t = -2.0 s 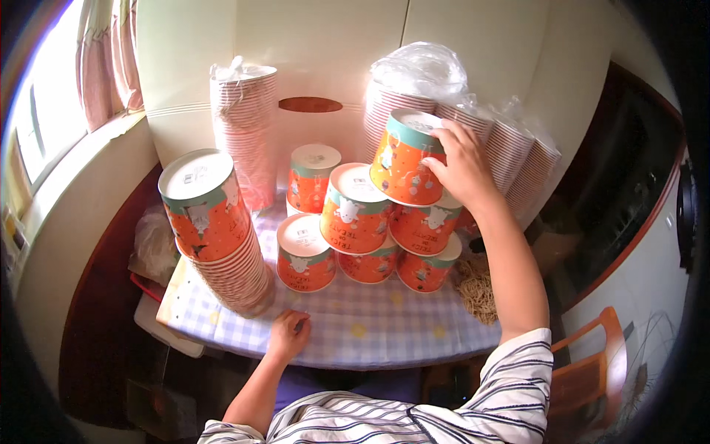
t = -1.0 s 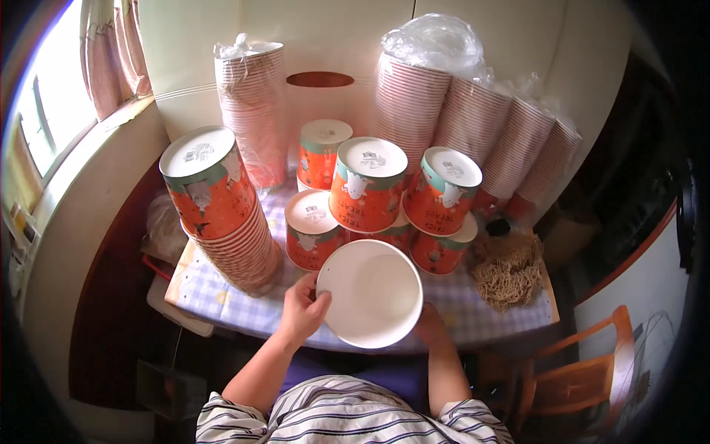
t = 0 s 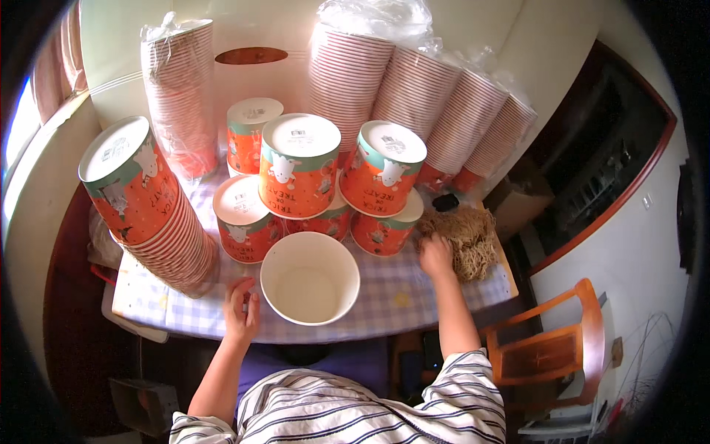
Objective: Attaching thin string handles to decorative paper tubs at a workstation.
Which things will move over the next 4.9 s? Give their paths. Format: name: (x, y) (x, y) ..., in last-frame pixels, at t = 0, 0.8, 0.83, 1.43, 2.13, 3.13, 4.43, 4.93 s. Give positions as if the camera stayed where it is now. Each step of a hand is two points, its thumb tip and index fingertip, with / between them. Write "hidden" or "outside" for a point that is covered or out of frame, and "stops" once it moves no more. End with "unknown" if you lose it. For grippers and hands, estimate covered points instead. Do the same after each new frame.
thin twine string: hidden hidden hidden hidden (470, 217) (315, 341) (316, 365) (312, 367)
left hand: (254, 294)/(252, 281) (254, 295)/(252, 285) (253, 295)/(252, 285) (256, 294)/(254, 284) (255, 294)/(253, 285) (305, 345)/(313, 348) (310, 368)/(307, 365) (306, 371)/(305, 367)
right hand: (423, 248)/(424, 245) (422, 246)/(424, 243) (422, 246)/(424, 243) (443, 218)/(441, 221) (510, 148)/(505, 152) (327, 354)/(316, 317) (322, 368)/(319, 359) (325, 371)/(315, 362)

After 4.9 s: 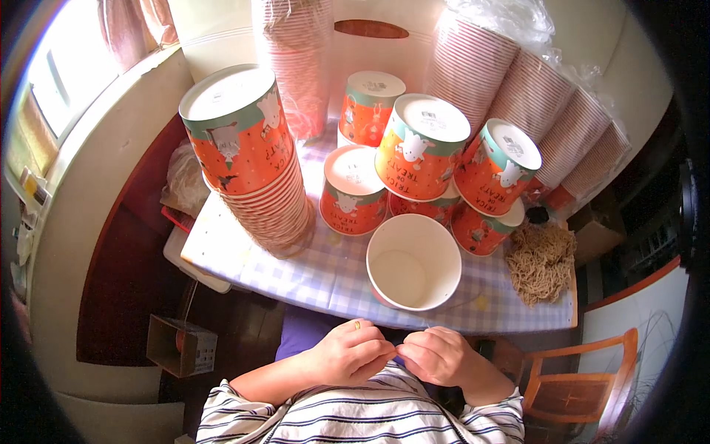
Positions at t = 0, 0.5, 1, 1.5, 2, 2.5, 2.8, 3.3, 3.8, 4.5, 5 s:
thin twine string: (396, 351) (427, 335) (442, 331) (465, 299) (457, 278) (394, 231) (390, 231) stops
left hand: (387, 354)/(390, 350) (342, 278)/(346, 255) (360, 355)/(370, 344) (326, 294)/(332, 285) (343, 271)/(345, 262) (370, 224)/(378, 221) (369, 226)/(378, 223) stops
right hand: (405, 357)/(403, 347) (431, 336)/(435, 331) (446, 328)/(451, 326) (477, 296)/(481, 294) (463, 279)/(464, 276) (400, 233)/(401, 232) (396, 230)/(397, 230) stops

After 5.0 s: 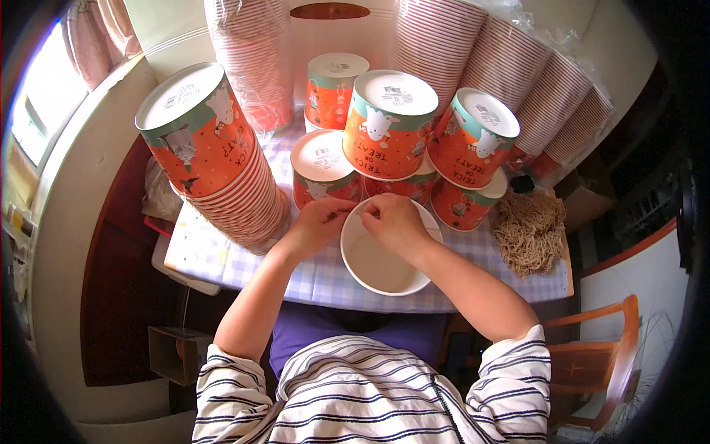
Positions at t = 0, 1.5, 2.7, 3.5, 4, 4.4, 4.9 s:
orange paper tub with white interior: (387, 250) (399, 227) (402, 225) (388, 221) stops
thin twine string: (359, 214) (359, 273) (367, 281) (359, 274) (366, 278) stops
left hand: (348, 215)/(357, 208) (346, 291)/(349, 293) (355, 287)/(368, 268) (358, 278)/(357, 276) (357, 276)/(361, 281) (363, 281)/(365, 285) (364, 284)/(364, 287)
right hand: (367, 214)/(371, 215) (364, 293)/(365, 287) (365, 294)/(369, 292) (370, 277)/(370, 271) (369, 276)/(364, 271) (374, 283)/(368, 276) (374, 283)/(368, 275)

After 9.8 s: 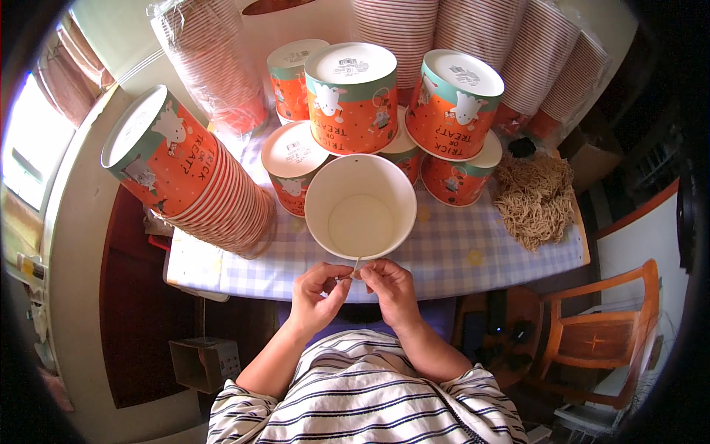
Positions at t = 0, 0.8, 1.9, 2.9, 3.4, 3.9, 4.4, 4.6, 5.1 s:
orange paper tub with white interior: (361, 208) (361, 208) (360, 207) (362, 207) (362, 207) (361, 207) (362, 207) (367, 210) (375, 207)
left hand: (350, 281)/(350, 274) (348, 278)/(349, 276) (356, 278)/(354, 271) (353, 276)/(347, 277) (347, 278)/(348, 278) (348, 279)/(348, 282) (348, 289)/(351, 289) (349, 289)/(352, 291) (357, 294)/(357, 297)
right hand: (365, 271)/(361, 270) (366, 270)/(361, 270) (365, 270)/(361, 269) (365, 268)/(360, 270) (361, 272)/(357, 269) (359, 271)/(358, 271) (362, 276)/(357, 275) (351, 285)/(351, 280) (356, 278)/(356, 276)

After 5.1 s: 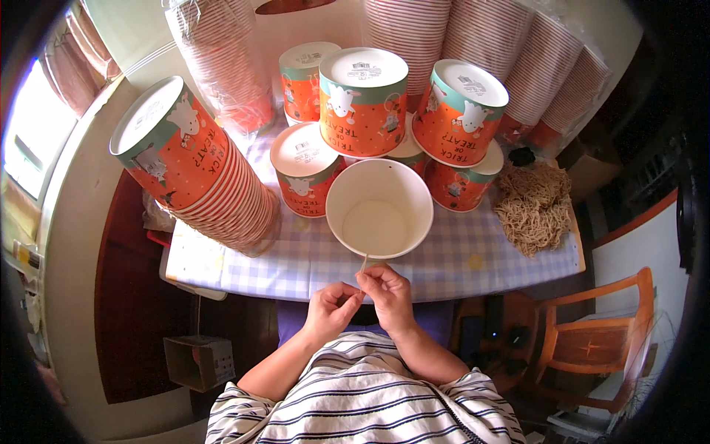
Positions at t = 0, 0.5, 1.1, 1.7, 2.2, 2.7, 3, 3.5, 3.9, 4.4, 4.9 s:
thin twine string: (363, 271) (367, 266) (365, 266) (364, 264) (364, 261) (364, 259) (365, 258) (365, 258) (372, 262) (387, 272) (376, 312)
left hand: (359, 294)/(359, 297) (361, 303)/(359, 301) (356, 303)/(355, 297) (360, 263)/(376, 245) (361, 259)/(376, 248) (358, 258)/(373, 247) (358, 256)/(374, 247) (360, 255)/(373, 246) (367, 260)/(372, 251) (389, 271)/(392, 259) (355, 327)/(364, 328)
right hand: (360, 278)/(359, 276) (367, 261)/(364, 260) (367, 260)/(364, 261) (363, 267)/(358, 268) (364, 266)/(358, 269) (366, 263)/(359, 266) (365, 263)/(361, 263) (365, 262)/(361, 262) (371, 265)/(368, 265) (381, 286)/(374, 286) (398, 286)/(391, 295)

